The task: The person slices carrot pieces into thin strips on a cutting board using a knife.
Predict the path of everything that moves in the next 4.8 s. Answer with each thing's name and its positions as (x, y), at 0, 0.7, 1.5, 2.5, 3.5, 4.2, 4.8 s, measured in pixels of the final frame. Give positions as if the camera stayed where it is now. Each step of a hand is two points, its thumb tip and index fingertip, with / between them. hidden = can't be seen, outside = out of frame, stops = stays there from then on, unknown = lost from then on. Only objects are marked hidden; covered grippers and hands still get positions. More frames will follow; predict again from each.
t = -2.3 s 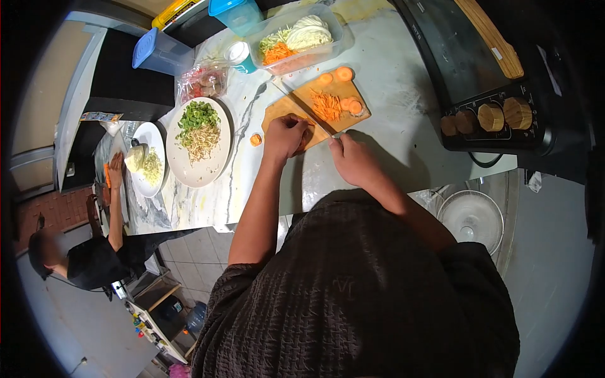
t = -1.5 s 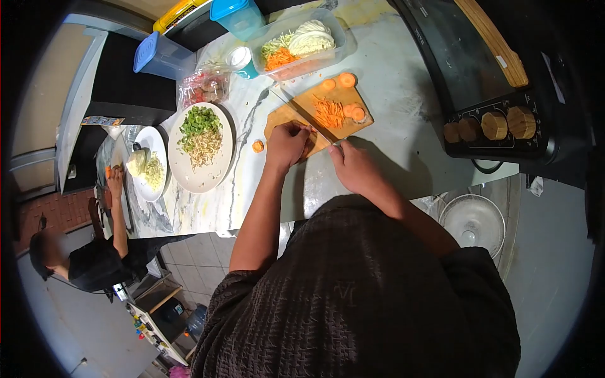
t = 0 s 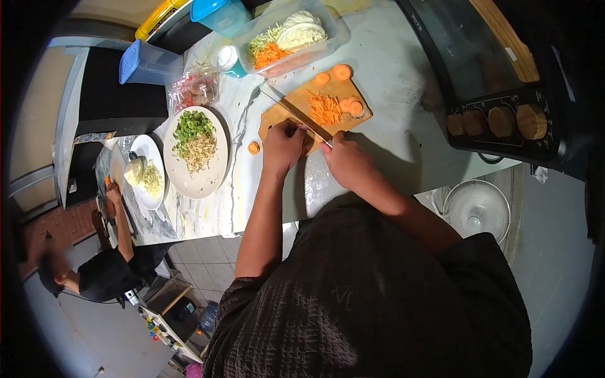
kitchen knife: (304, 124) (306, 117) (322, 119) (312, 127) (305, 122) stops
left hand: (302, 126)/(300, 132) (305, 127)/(303, 134) (295, 116)/(287, 123) (304, 127)/(300, 130) stops
right hand: (323, 145)/(338, 146) (327, 142)/(343, 140) (348, 144)/(362, 137) (335, 150)/(349, 155) (328, 147)/(340, 153) (324, 146)/(338, 150) (333, 146)/(347, 148)

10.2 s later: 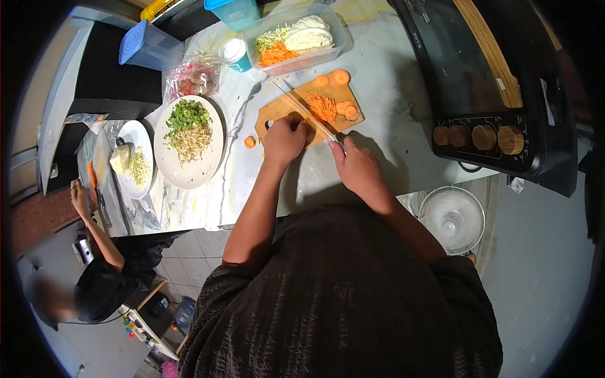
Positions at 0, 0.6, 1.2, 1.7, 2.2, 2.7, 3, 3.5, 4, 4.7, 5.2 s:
kitchen knife: (311, 116) (306, 118) (321, 126) (310, 131) (308, 125) (301, 120) (302, 121) stops
carrot slice: hidden (295, 145) (299, 132) (296, 129) (303, 127) stops
left hand: (305, 123)/(298, 126) (294, 152)/(286, 147) (295, 137)/(285, 139) (298, 130)/(292, 133) (299, 126)/(295, 135) stops
right hand: (333, 145)/(345, 149) (329, 145)/(342, 148) (345, 149)/(357, 149) (333, 155)/(345, 160) (328, 152)/(340, 163) (322, 148)/(330, 156) (322, 147)/(331, 157) (320, 149)/(329, 155) (321, 148)/(332, 154) (324, 152)/(336, 158) (324, 152)/(336, 158)

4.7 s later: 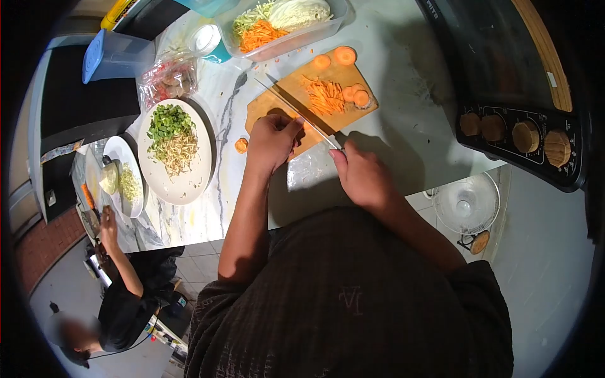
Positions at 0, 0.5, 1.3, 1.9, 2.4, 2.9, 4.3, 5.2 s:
kitchen knife: (305, 119) (305, 118) (304, 116) (321, 111) (318, 108) (301, 115) stops
left hand: (301, 120)/(297, 134) (302, 119)/(298, 133) (301, 120)/(298, 133) (311, 109)/(288, 114) (292, 94)/(280, 108) (299, 120)/(296, 136) stops
right hand: (333, 152)/(347, 157) (332, 151)/(347, 156) (332, 149)/(348, 149) (346, 140)/(363, 135) (345, 141)/(362, 147) (334, 147)/(342, 154) (330, 150)/(346, 149) (333, 150)/(349, 153)

